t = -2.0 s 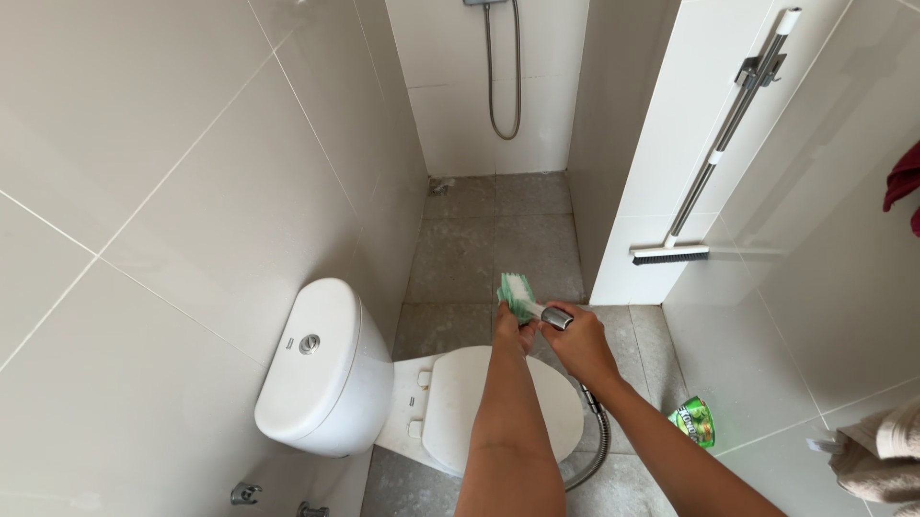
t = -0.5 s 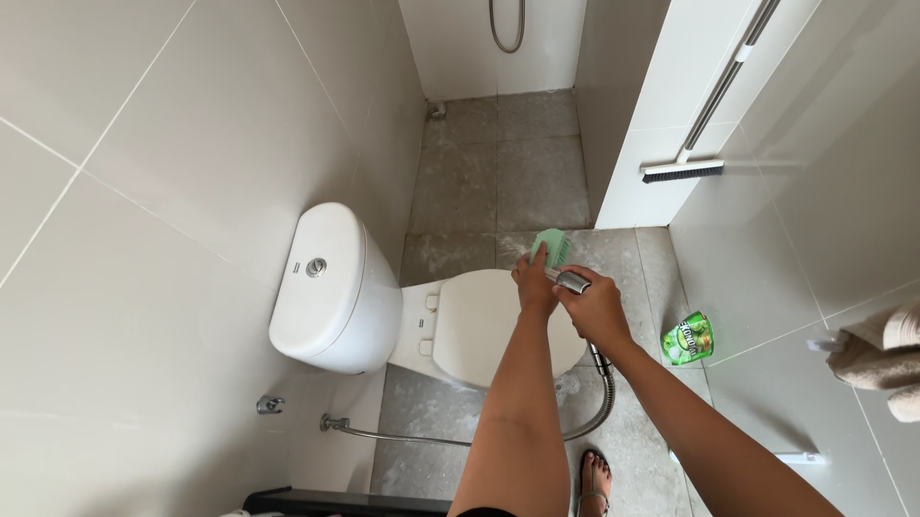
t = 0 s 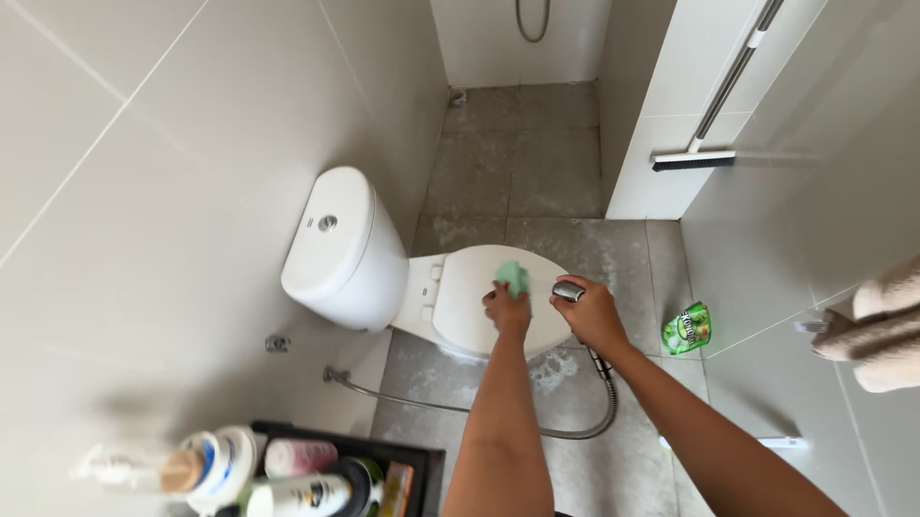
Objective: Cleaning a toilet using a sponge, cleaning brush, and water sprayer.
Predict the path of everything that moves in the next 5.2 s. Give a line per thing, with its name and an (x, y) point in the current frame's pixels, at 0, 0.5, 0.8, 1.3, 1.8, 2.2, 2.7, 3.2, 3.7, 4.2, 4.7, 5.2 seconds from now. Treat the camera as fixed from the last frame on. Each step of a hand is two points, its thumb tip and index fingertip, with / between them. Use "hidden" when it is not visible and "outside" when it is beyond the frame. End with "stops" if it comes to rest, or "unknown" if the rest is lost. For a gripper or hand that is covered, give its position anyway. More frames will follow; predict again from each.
mint green scrub brush: (512, 279) (501, 347) (499, 364) (542, 390) (563, 410) (564, 389) (576, 424) (599, 462) (599, 460) (616, 467) (648, 473) (658, 473)
chrome handheld water sprayer with hose: (568, 292) (598, 357) (586, 384) (602, 409) (613, 428) (620, 443) (636, 470) (662, 498) (666, 499) (682, 493) (689, 511) (676, 505)
left hand: (528, 295)/(499, 280) (518, 361)/(479, 356) (512, 378)/(467, 370) (530, 393)/(518, 393) (542, 409)/(539, 406) (541, 398)/(548, 391) (557, 426)/(560, 413) (588, 463)/(574, 440) (594, 476)/(581, 449) (610, 480)/(593, 456) (646, 482)/(639, 463) (656, 482)/(656, 470)
right hand: (552, 299)/(557, 282) (580, 367)/(583, 344) (567, 395)/(569, 371) (581, 419)/(585, 393) (593, 435)/(602, 409) (597, 452)/(606, 421) (614, 477)/(622, 445) (638, 506)/(646, 469) (642, 511)/(648, 471) (660, 498)/(667, 467) (672, 507)/(681, 491) (666, 496)/(677, 494)

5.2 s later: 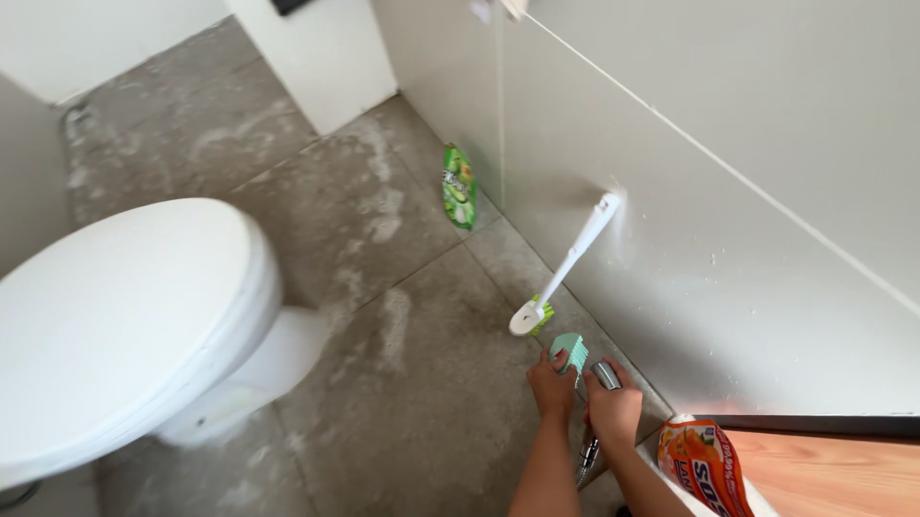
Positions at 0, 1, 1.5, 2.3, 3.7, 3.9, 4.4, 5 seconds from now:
chrome handheld water sprayer with hose: (605, 375) (450, 355) (363, 376) (334, 393) (365, 356) (352, 389) (372, 362) (413, 315)
left hand: (573, 366)/(566, 352) (395, 347)/(404, 335) (300, 363)/(296, 352) (251, 389)/(235, 375) (265, 381)/(249, 372) (270, 385)/(254, 373) (278, 365)/(258, 351) (286, 360)/(264, 344)
right hand: (585, 373)/(598, 360) (434, 369)/(427, 344) (349, 393)/(340, 369) (318, 420)/(304, 390) (347, 378)/(339, 348) (333, 412)/(323, 379) (353, 387)/(342, 354) (395, 331)/(392, 300)

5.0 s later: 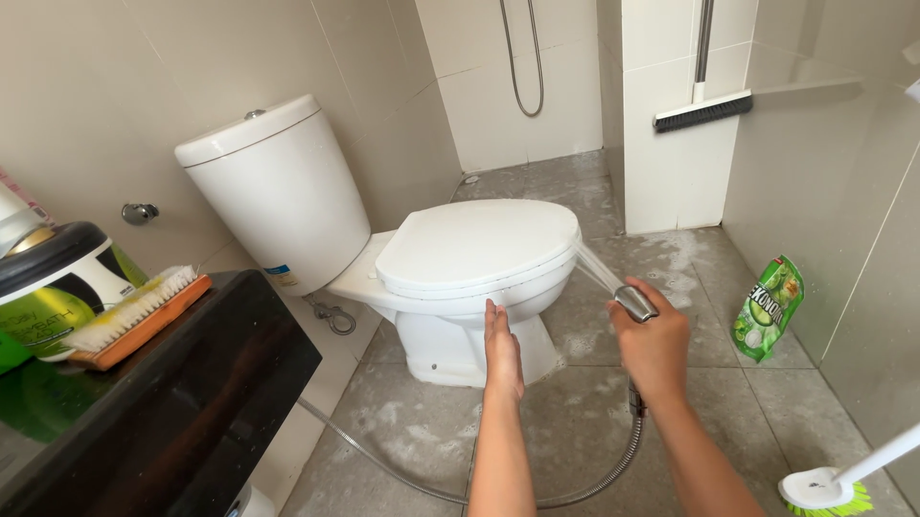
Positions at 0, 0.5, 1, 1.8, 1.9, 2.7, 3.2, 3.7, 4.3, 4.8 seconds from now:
chrome handheld water sprayer with hose: (635, 303) (579, 323) (558, 331) (496, 378) (497, 384) (513, 387) (517, 375) (539, 359) (560, 363) (575, 358)
left hand: (499, 309)/(487, 302) (499, 320)/(488, 312) (481, 329)/(472, 321) (449, 348)/(441, 345) (445, 353)/(441, 351) (464, 391)/(457, 385) (466, 386)/(461, 381) (482, 383)/(477, 376) (495, 362)/(490, 353) (501, 354)/(496, 344)
right hand: (610, 305)/(621, 281) (551, 327)/(558, 301) (534, 338)/(540, 310) (480, 387)/(483, 355) (481, 392)/(485, 364) (499, 397)/(502, 377) (503, 381)/(508, 361) (522, 367)/(525, 346) (542, 370)/(546, 350) (556, 362)/(560, 343)

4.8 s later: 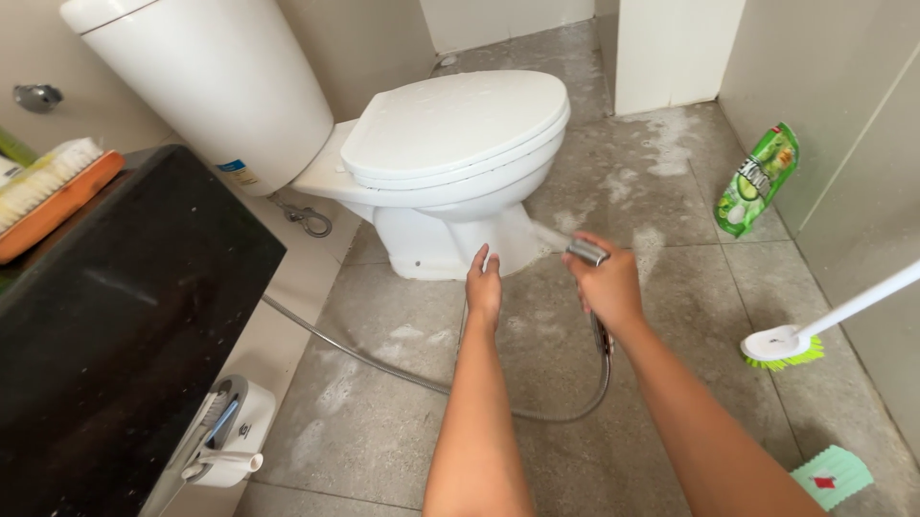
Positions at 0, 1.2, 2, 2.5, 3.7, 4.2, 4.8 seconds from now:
chrome handheld water sprayer with hose: (586, 253) (631, 244) (580, 239) (559, 232) outside outside outside
left hand: (493, 256)/(486, 245) (501, 266)/(494, 254) (509, 235)/(501, 220) (491, 228)/(480, 215) (334, 165)/(372, 174) (315, 45)/(334, 107) (447, 47)/(446, 83)
right hand: (564, 259)/(568, 237) (606, 249)/(613, 227) (555, 243)/(560, 220) (533, 238)/(539, 211) outside/(305, 0) outside outside

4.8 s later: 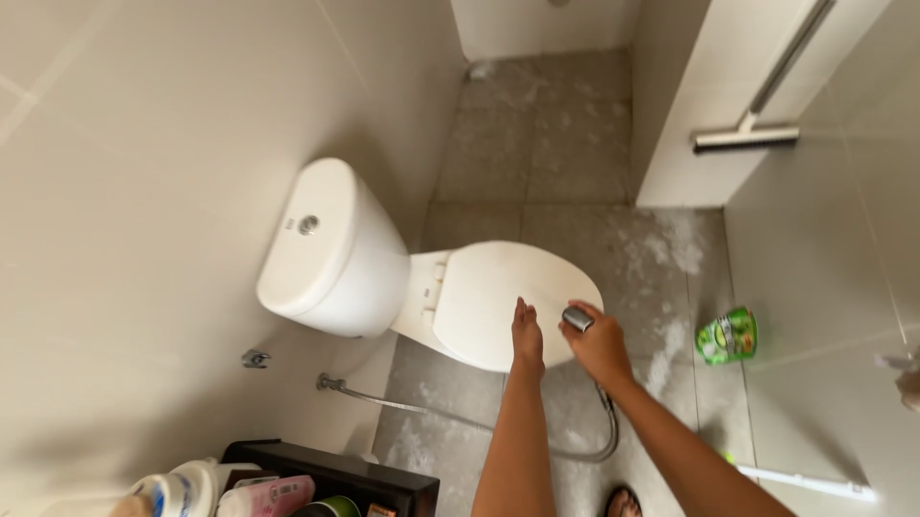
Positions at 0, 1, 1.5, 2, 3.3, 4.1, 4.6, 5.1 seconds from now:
chrome handheld water sprayer with hose: (576, 319) (622, 307) (605, 301) (523, 265) (468, 274) (503, 257) (512, 274) (518, 303)
white toilet lid: (510, 302) (510, 302) (506, 282) (459, 258) (395, 255) stops
left hand: (530, 311)/(521, 301) (593, 318)/(593, 288) (581, 298)/(585, 278) (495, 264)/(499, 217) (408, 277)/(403, 271) (411, 294)/(402, 287) (415, 310)/(407, 303) (413, 323)/(406, 314)
right hand: (562, 324)/(571, 306) (607, 307)/(613, 299) (592, 304)/(597, 295) (507, 270)/(514, 258) (447, 288)/(448, 259) (480, 282)/(470, 250) (494, 299)/(483, 267) (505, 329)/(498, 298)

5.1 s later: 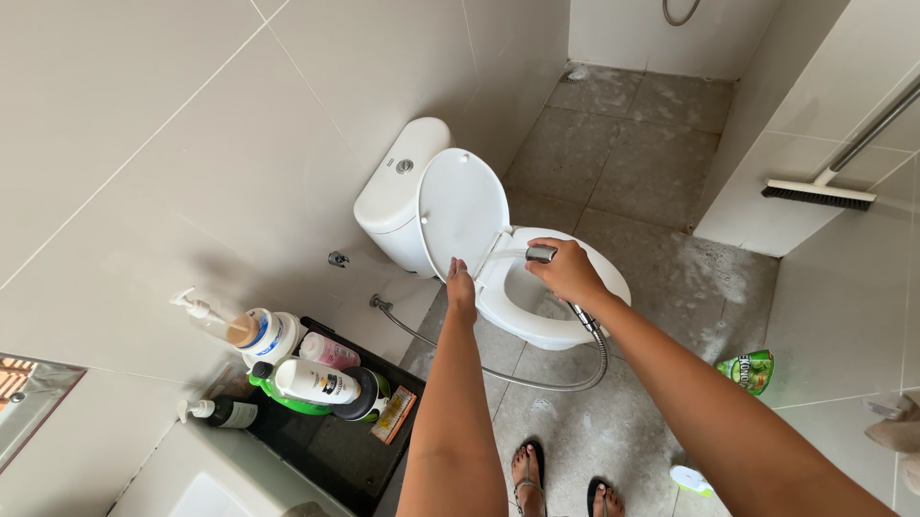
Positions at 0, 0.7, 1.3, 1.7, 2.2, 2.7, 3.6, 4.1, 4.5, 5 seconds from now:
chrome handheld water sprayer with hose: (540, 254) (565, 219) (580, 268) (583, 288) (591, 337) (580, 370) (692, 407) (638, 370) (612, 365) (606, 337)
left hand: (459, 263)/(455, 258) (465, 260)/(460, 255) (475, 262)/(471, 258) (484, 278)/(483, 272) (485, 309)/(486, 300) (480, 333)/(483, 324) (520, 339)/(524, 328) (511, 341)/(514, 330) (511, 335)/(513, 324) (511, 324)/(512, 315)
right hand: (526, 267)/(528, 249) (548, 226)/(554, 203) (565, 279)/(568, 263) (570, 299)/(572, 284) (578, 347)/(585, 326) (560, 379)/(571, 359) (668, 407)/(684, 388) (614, 376)/(626, 354) (592, 376)/(597, 354) (590, 347)/(594, 328)

